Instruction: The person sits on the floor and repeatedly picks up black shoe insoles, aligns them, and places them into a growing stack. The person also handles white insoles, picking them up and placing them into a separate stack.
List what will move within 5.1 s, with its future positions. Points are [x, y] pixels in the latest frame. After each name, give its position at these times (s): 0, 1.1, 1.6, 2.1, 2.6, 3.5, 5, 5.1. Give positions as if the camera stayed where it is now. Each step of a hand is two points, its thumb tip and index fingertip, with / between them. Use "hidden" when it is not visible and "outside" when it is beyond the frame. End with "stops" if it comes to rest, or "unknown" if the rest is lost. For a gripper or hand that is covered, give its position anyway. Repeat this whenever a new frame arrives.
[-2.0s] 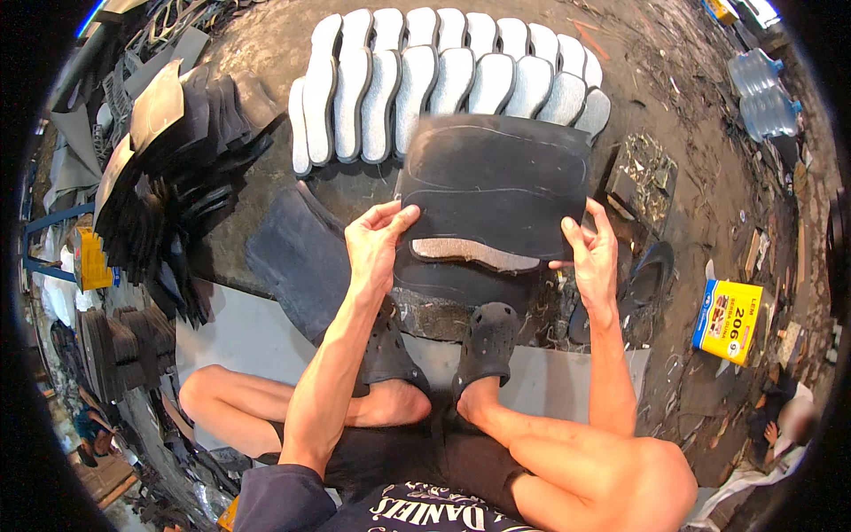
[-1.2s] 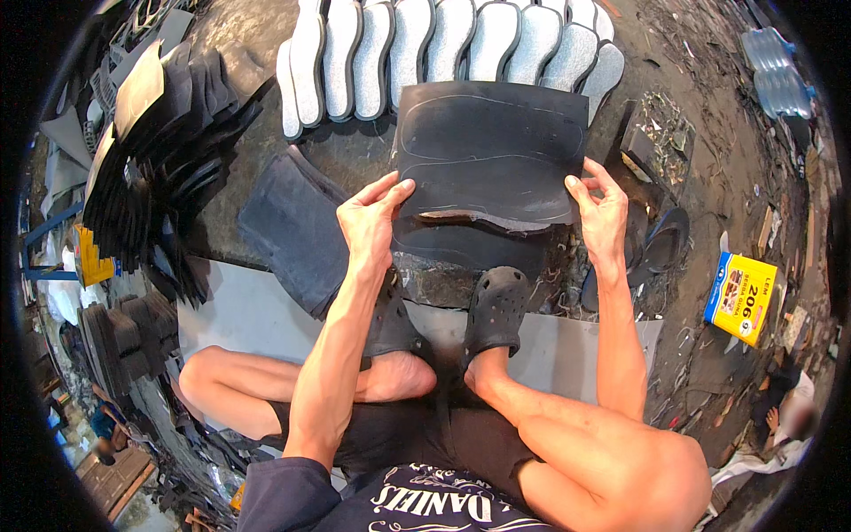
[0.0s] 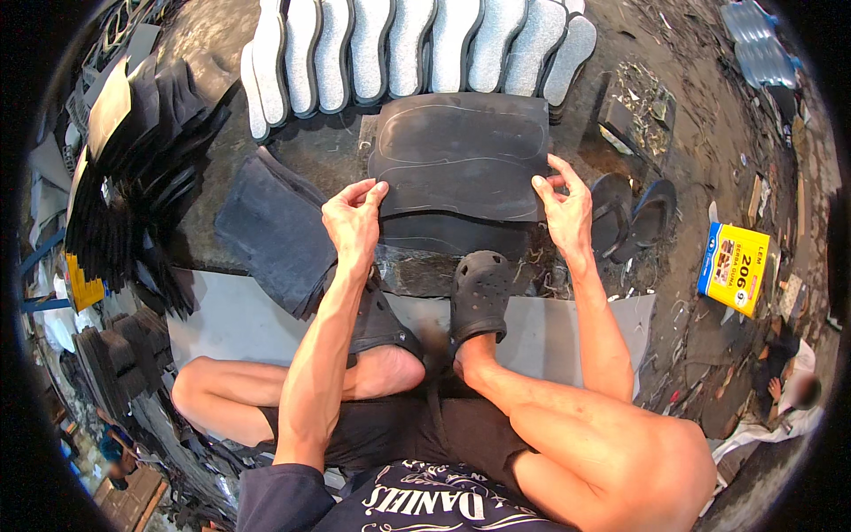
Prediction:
black rubber sheet: [460, 157] [461, 158] [463, 166] [463, 166] [463, 153] [456, 187] stops
black and white insole: outside outside outside outside outside outside [238, 3] [235, 3]
left hand: [384, 185]/[372, 182] [484, 224]/[497, 178] [471, 238]/[508, 218] [442, 233]/[450, 189] [441, 210]/[453, 156] [273, 41]/[247, 52] [269, 10]/[236, 29] [267, 8]/[232, 27]
right hand: [535, 179]/[546, 157] [529, 193]/[542, 174] [546, 198]/[556, 178] [502, 219]/[516, 179] [549, 182]/[556, 159] [534, 177]/[543, 171] [585, 245]/[584, 239] [585, 244]/[584, 237]

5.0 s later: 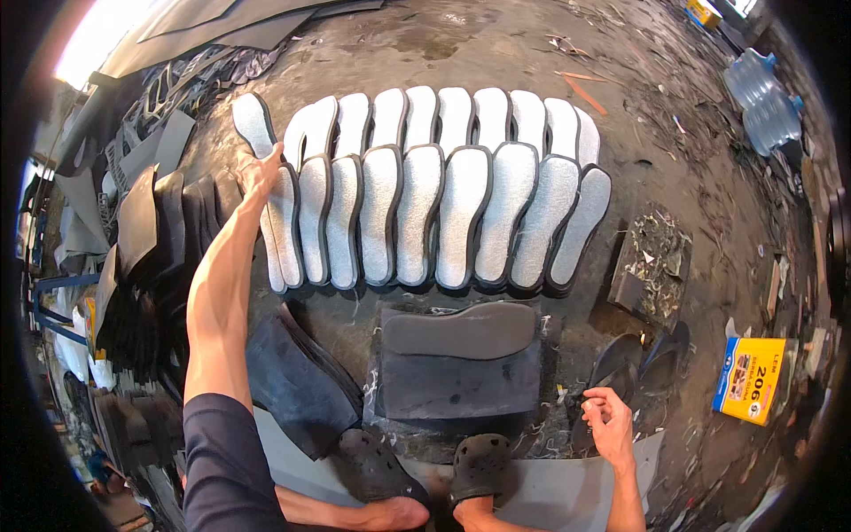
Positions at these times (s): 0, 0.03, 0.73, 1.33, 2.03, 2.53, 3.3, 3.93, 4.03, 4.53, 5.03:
black rubber sheet: [460, 366] [460, 366] [460, 366] [460, 366] [460, 366] [460, 366] [460, 366] [460, 366] [460, 366] [465, 368] [420, 398]
black and white insole: [459, 331] [459, 331] [459, 331] [459, 331] [459, 331] [459, 331] [459, 331] [459, 331] [459, 331] [467, 345] [401, 377]
black and white insole: [255, 130] [252, 130] [387, 271] [567, 326] [458, 426] [457, 398] [459, 392] [458, 391] [459, 392] [461, 390] [418, 423]
left hand: [285, 145]/[255, 157] [282, 142]/[251, 154] [448, 336]/[445, 304] [446, 392]/[444, 352] [381, 397]/[399, 375] [400, 390]/[383, 366] [399, 385]/[384, 367] [402, 386]/[389, 365] [403, 386]/[390, 366] [407, 380]/[385, 372] [361, 426]/[360, 417]
right hand: [587, 404]/[587, 396] [587, 404]/[587, 395] [556, 385]/[525, 390] [630, 363]/[630, 329] [543, 414]/[539, 383] [528, 394]/[536, 376] [525, 391]/[535, 373] [523, 392]/[533, 374] [523, 392]/[533, 375] [521, 390]/[542, 372] [503, 389]/[521, 394]

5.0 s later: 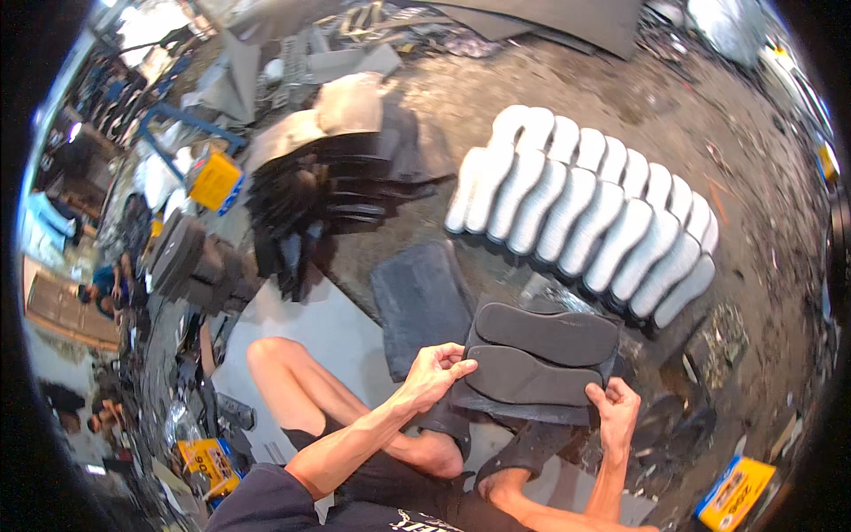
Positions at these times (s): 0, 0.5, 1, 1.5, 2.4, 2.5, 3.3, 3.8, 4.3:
black rubber sheet: [539, 362] [307, 106] [273, 78] [355, 106] stops
black and white insole: [547, 332] [314, 88] hidden hidden hidden hidden hidden hidden hidden
black and white insole: [532, 378] [292, 125] hidden hidden hidden hidden hidden hidden hidden
black rubber sheet: [420, 303] [420, 303] [420, 303] [430, 311] [537, 452] [543, 411] [598, 350] stops
black and white insole: [489, 189] [489, 189] [489, 189] [489, 189] [489, 189] [489, 189] [485, 176] [609, 385] [633, 376]
left hand: [478, 364]/[476, 359] [257, 126]/[249, 113] [252, 118]/[256, 103] [403, 280]/[395, 262] [531, 473]/[520, 460] [522, 362]/[509, 353] [482, 209]/[458, 205] [544, 376]/[545, 389] [540, 375]/[557, 337]
right hand: [593, 386]/[602, 396] [588, 391]/[582, 389] [572, 396]/[566, 395] [569, 399]/[565, 397] [547, 446]/[536, 422] [593, 408]/[592, 395] [631, 388]/[644, 377] [642, 387]/[651, 363] [673, 408]/[676, 397]

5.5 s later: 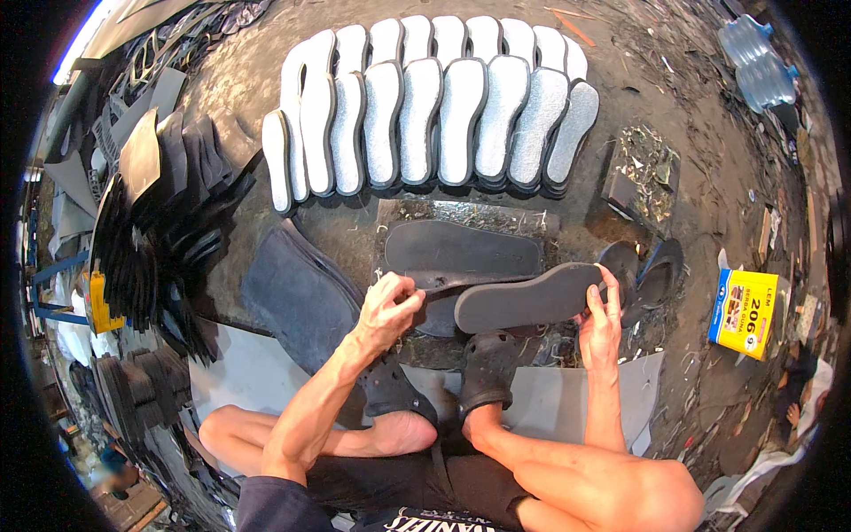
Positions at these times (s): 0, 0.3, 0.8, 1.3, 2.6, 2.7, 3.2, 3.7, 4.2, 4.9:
black and white insole: [529, 298] [520, 312] [480, 269] stops
black and white insole: [319, 55] [319, 55] [319, 55] [319, 55] [319, 55] [319, 55] [315, 54] [269, 31] [463, 204] [504, 233]
left hand: [410, 302]/[422, 295] [401, 282]/[372, 245] [418, 265]/[405, 252] [416, 265]/[405, 254] [364, 139]/[344, 139] [316, 82]/[277, 88] [332, 69]/[298, 82] [286, 39]/[261, 55] [501, 293]/[493, 224] [433, 272]/[420, 218]
right hand: [594, 285]/[597, 264] [583, 292]/[589, 269] [546, 275]/[554, 257] [545, 275]/[553, 258] [554, 261]/[567, 220] [556, 278]/[573, 239] [571, 299]/[577, 273] [556, 302]/[560, 279] [537, 282]/[513, 268] [585, 254]/[583, 236]

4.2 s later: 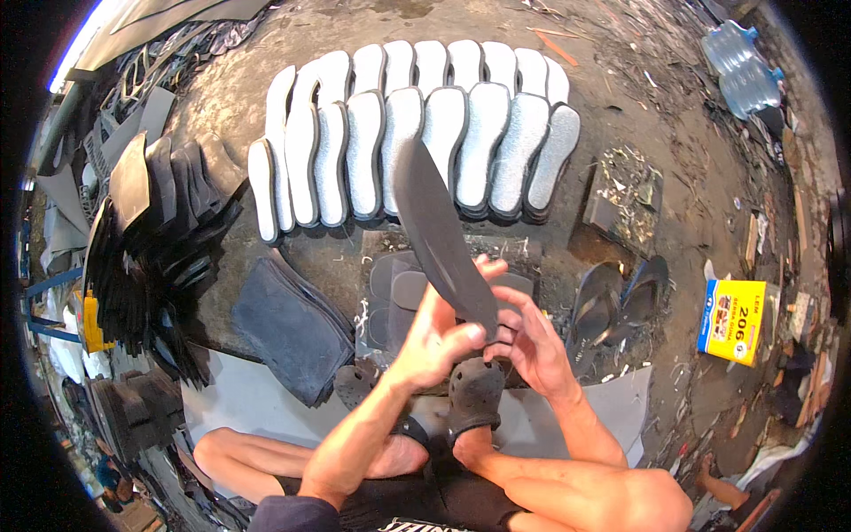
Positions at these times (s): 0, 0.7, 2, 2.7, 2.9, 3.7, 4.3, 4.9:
black rubber sheet: [415, 317] [415, 317] [462, 304] [450, 303] [450, 303] [450, 303] [450, 303] [440, 296]
black and white insole: [415, 290] [415, 290] [415, 290] [415, 290] [415, 290] [415, 290] [415, 290] [443, 274]
black and white insole: [443, 239] [487, 261] [516, 226] [455, 321] [457, 322] [454, 323] [453, 322] [470, 302]
left hand: [481, 326]/[474, 256] [417, 300]/[403, 248] [442, 304]/[433, 313] [396, 331]/[380, 315] [396, 330]/[383, 317] [396, 329]/[383, 319] [390, 330]/[380, 323] [461, 328]/[494, 273]
right hand: [519, 311]/[495, 297] [567, 279]/[565, 262] [588, 276]/[582, 262] [524, 311]/[526, 293] [525, 311]/[525, 292] [519, 309]/[522, 291] [519, 310]/[525, 303] [521, 314]/[528, 270]

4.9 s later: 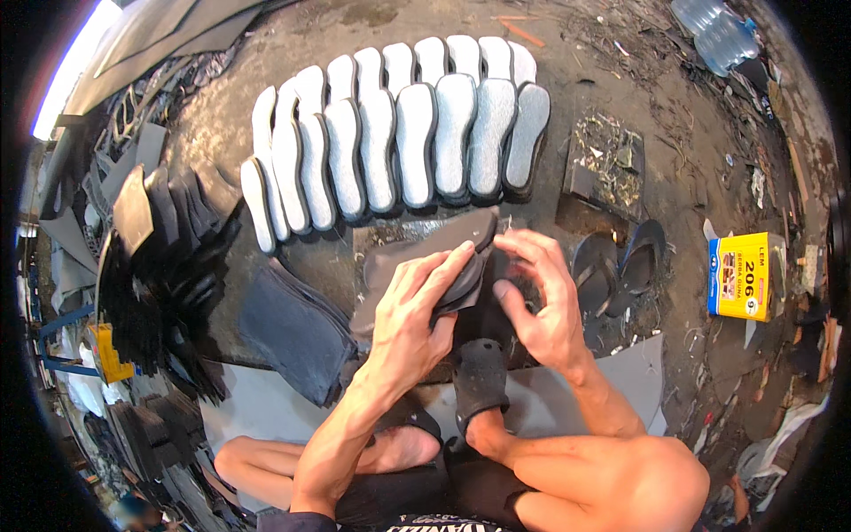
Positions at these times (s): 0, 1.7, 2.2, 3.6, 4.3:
black rubber sheet: [423, 277] [473, 393] [470, 371] [138, 209] [138, 209]
left hand: [448, 307]/[469, 247] [471, 332]/[482, 320] [453, 321]/[444, 307] [265, 329]/[242, 322] [252, 323]/[247, 331]
right hand: [504, 285]/[504, 240] [483, 345]/[492, 331] [463, 349]/[481, 339] [458, 330]/[452, 325] [451, 348]/[446, 342]

